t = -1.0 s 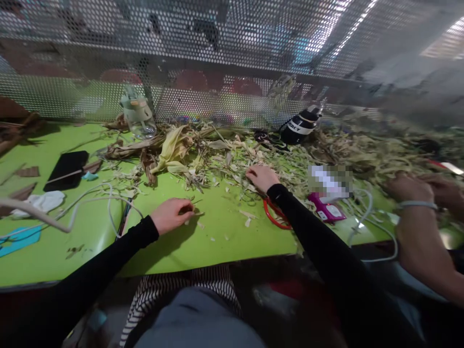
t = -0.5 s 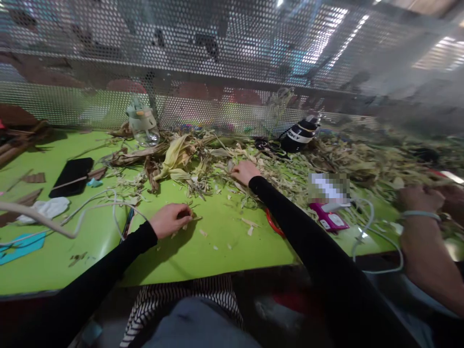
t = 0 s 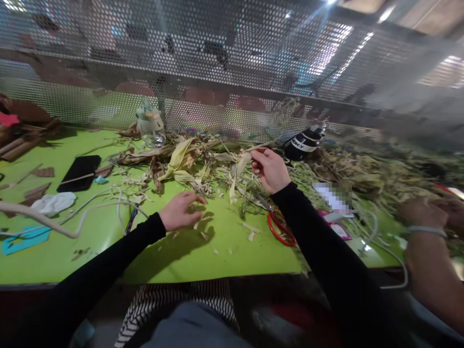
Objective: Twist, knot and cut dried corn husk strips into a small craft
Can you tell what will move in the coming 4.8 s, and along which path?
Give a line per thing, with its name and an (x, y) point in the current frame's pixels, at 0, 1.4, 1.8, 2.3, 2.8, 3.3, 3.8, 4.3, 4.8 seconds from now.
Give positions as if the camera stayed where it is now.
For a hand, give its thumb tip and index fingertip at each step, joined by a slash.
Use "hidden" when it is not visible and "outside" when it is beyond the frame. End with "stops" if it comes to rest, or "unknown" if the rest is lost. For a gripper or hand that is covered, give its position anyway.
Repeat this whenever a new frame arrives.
pale dried corn husk strip: (239, 171) (202, 175) (204, 174) (215, 169) (211, 180) (210, 183) (209, 192) (269, 170) (234, 177)
left hand: (204, 211)/(203, 205) (178, 181)/(188, 177) (180, 182)/(186, 183) (179, 180)/(183, 169) (207, 185)/(203, 184) (207, 186)/(200, 184) (212, 184)/(204, 185) (163, 151)/(156, 157) (193, 170)/(188, 168)
right hand: (249, 152)/(253, 154) (207, 175)/(206, 172) (206, 166)/(208, 167) (214, 168)/(218, 157) (208, 187)/(217, 158) (214, 180)/(221, 165) (212, 182)/(213, 183) (281, 160)/(283, 172) (232, 172)/(236, 177)

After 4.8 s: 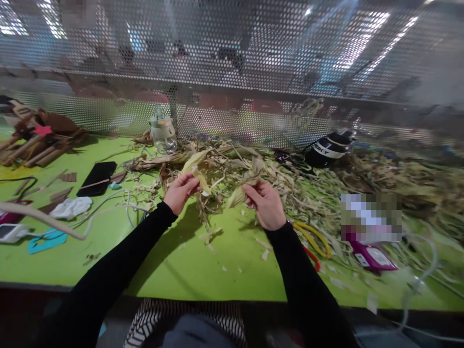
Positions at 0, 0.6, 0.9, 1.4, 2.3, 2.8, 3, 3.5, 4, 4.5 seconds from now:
pale dried corn husk strip: (244, 189) (224, 194) (224, 193) (220, 202) (216, 203) (214, 199) (217, 208) (219, 207) stops
left hand: (201, 180)/(196, 178) (217, 193)/(215, 186) (227, 202)/(227, 199) (216, 190)/(212, 194) (211, 187)/(209, 190) (208, 185)/(209, 189) (215, 197)/(211, 196) (216, 197)/(212, 198) (210, 200)/(215, 201) (212, 186)/(211, 193)
right hand: (242, 184)/(246, 189) (232, 190)/(223, 191) (226, 192)/(216, 185) (220, 196)/(222, 200) (214, 203)/(215, 205) (219, 202)/(221, 205) (214, 203)/(217, 204) (218, 200)/(221, 204) stops

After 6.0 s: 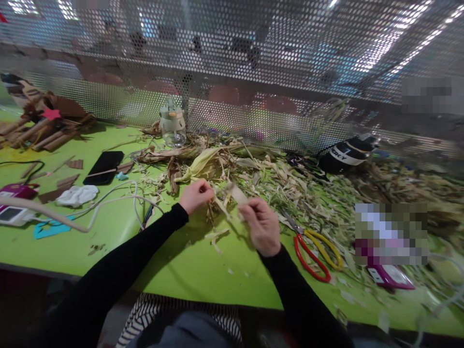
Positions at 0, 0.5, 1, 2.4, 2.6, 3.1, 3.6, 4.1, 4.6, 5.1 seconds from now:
scissors with red and yellow handles: (310, 246) (310, 246) (310, 246) (347, 225) (341, 225) (307, 239) (306, 238) (299, 247) (297, 249) (326, 236)
pale dried corn husk strip: (240, 199) (257, 201) (239, 211) (244, 221) (244, 201) (246, 206) (246, 202) (246, 203) (247, 202) (251, 199)
left hand: (213, 191)/(208, 192) (219, 180)/(219, 170) (244, 192)/(240, 198) (254, 195)/(249, 201) (242, 178)/(242, 184) (246, 183)/(246, 186) (246, 184)/(247, 188) (250, 189)/(250, 193) (249, 188)/(250, 193) (255, 194)/(254, 199)
right hand: (245, 202)/(247, 207) (253, 192)/(249, 199) (240, 224)/(243, 235) (330, 226)/(338, 220) (318, 221)/(333, 220) (293, 245)/(295, 226) (296, 244)/(298, 226) (286, 252)/(298, 240) (284, 251)/(301, 247) (306, 236)/(318, 234)

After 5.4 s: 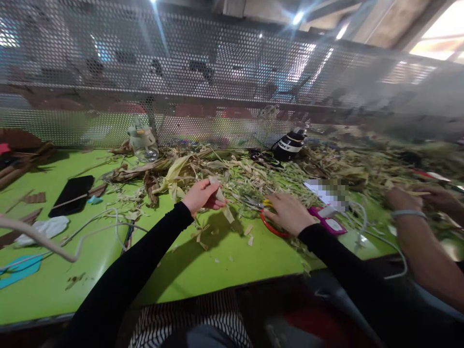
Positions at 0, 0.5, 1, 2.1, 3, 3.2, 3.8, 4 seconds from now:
scissors with red and yellow handles: (268, 215) (272, 208) (268, 213) (281, 206) (244, 208) (245, 209) (247, 213) (248, 213)
pale dried corn husk strip: (222, 201) (225, 201) (221, 194) (216, 174) (217, 179) (218, 178) (220, 182) (220, 182)
left hand: (219, 183)/(220, 188) (226, 190)/(222, 191) (220, 186)/(218, 188) (210, 174)/(212, 174) (213, 178)/(215, 178) (212, 179)/(213, 178) (214, 181)/(216, 181) (214, 181)/(216, 181)
right hand: (261, 210)/(263, 203) (235, 203)/(236, 212) (272, 218)/(270, 209) (263, 208)/(272, 207) (232, 207)/(237, 214) (233, 208)/(242, 216) (236, 211)/(237, 219) (236, 212)/(241, 221)

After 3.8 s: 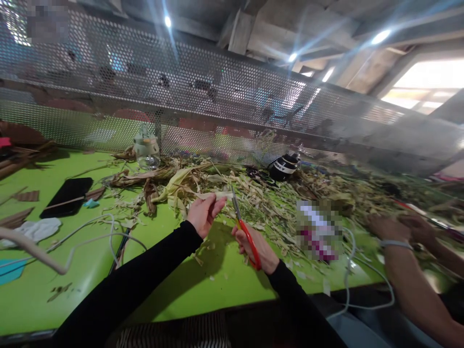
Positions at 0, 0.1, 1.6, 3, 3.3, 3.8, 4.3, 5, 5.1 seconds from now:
scissors with red and yellow handles: (244, 230) (244, 230) hidden hidden (265, 236) stops
pale dried corn husk strip: (220, 196) (219, 196) (234, 202) (237, 205) (242, 201) (237, 202) (233, 199) (243, 204) (237, 207)
left hand: (214, 195)/(216, 195) (214, 195)/(216, 195) (235, 215)/(229, 208) (236, 218)/(232, 209) (240, 219)/(232, 206) (238, 213)/(232, 206) (237, 213)/(228, 210) (239, 222)/(233, 219) (238, 220)/(234, 218)
right hand: (234, 227)/(233, 235) (233, 228)/(237, 237) (241, 220)/(235, 220) (241, 221)/(238, 220) (241, 217)/(241, 218) (239, 215)/(240, 214) (238, 216)/(236, 213) (238, 222)/(238, 227) (239, 223)/(235, 225)

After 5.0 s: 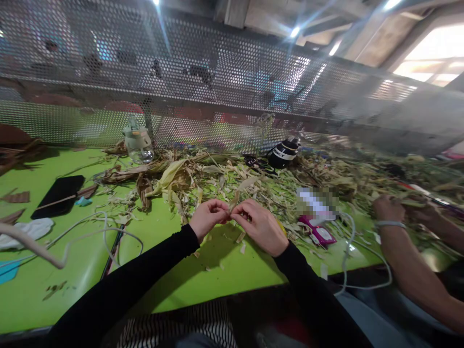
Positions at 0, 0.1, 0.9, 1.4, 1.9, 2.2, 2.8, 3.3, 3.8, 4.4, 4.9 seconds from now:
pale dried corn husk strip: (239, 194) (232, 197) (254, 188) (226, 199) (200, 196) (212, 207) (219, 210) (212, 203) (198, 212) (209, 193) (205, 191)
left hand: (235, 213)/(229, 210) (234, 211)/(230, 209) (240, 211)/(235, 211) (215, 197)/(209, 199) (202, 199)/(199, 203) (206, 204)/(202, 206) (204, 212)/(203, 212) (205, 209)/(202, 208) (205, 204)/(200, 208) (204, 207)/(199, 211) (206, 209)/(200, 207)
right hand: (234, 213)/(235, 218) (235, 214)/(231, 216) (242, 212)/(242, 214) (213, 196)/(217, 192) (203, 204)/(203, 202) (205, 205)/(205, 205) (206, 207)/(207, 206) (204, 205)/(206, 208) stops

